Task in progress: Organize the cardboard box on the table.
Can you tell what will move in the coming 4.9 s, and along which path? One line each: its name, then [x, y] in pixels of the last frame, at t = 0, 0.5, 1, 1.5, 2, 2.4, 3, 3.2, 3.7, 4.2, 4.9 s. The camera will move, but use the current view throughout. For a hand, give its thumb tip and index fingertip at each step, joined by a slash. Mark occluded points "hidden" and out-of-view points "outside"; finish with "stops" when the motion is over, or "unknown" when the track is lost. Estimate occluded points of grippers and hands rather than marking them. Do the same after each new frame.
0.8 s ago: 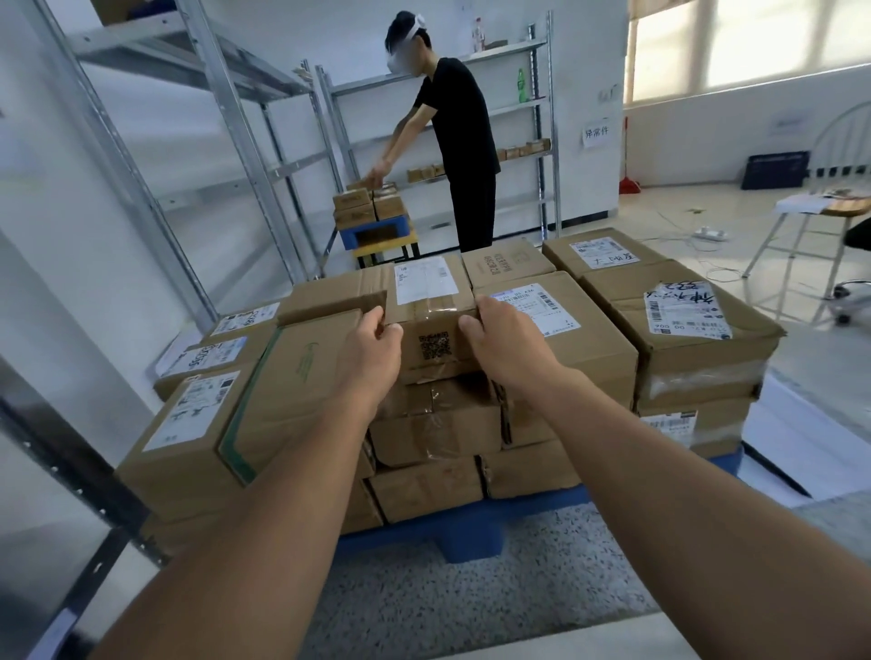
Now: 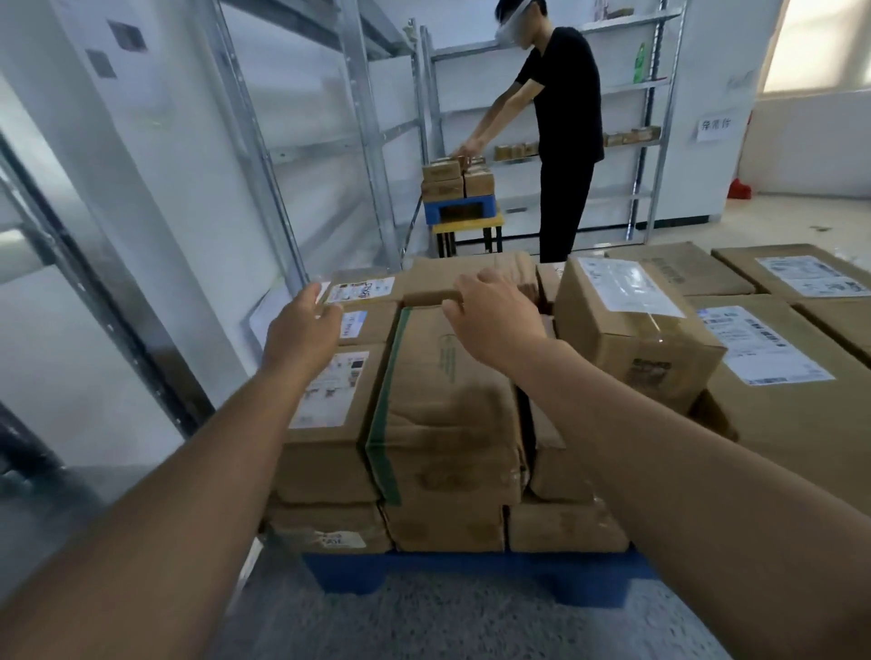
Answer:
small box with blue-marked label and handwriting: [357, 327] [357, 327] [335, 329] [347, 327] stops
left hand: [334, 298]/[317, 277] [282, 325]/[269, 317] [295, 330]/[309, 334] [298, 328]/[314, 323] [302, 292]/[304, 301] [328, 292]/[336, 300] [330, 290]/[338, 301] [310, 288]/[307, 285] [250, 367]/[270, 338] [303, 462]/[288, 385] [326, 438]/[301, 366]
right hand: [448, 294]/[452, 292] [370, 306]/[379, 305] [414, 288]/[419, 279] [418, 299]/[419, 292] [410, 275]/[412, 273] [410, 269]/[424, 260] [409, 273]/[421, 265] [401, 278]/[414, 264] [347, 347]/[378, 299] [348, 449]/[345, 391] [400, 459]/[398, 404]

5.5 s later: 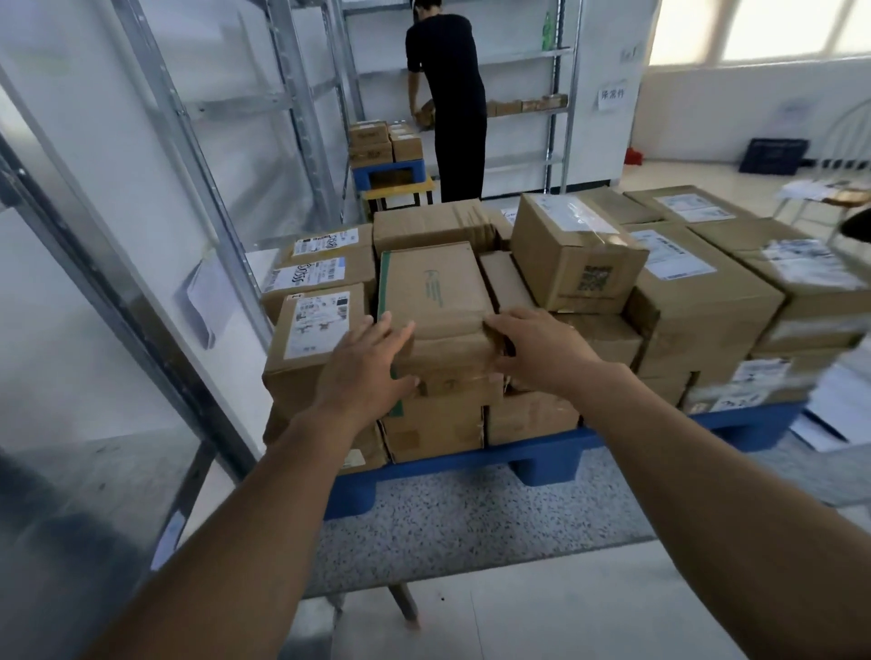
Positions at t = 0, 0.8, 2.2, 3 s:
left hand: [419, 372]/[408, 307] [472, 341]/[450, 274] [675, 285]/[639, 255] [727, 310]/[698, 257]
right hand: [490, 358]/[480, 307] [573, 333]/[568, 298] [826, 265]/[833, 223] [825, 302]/[811, 238]

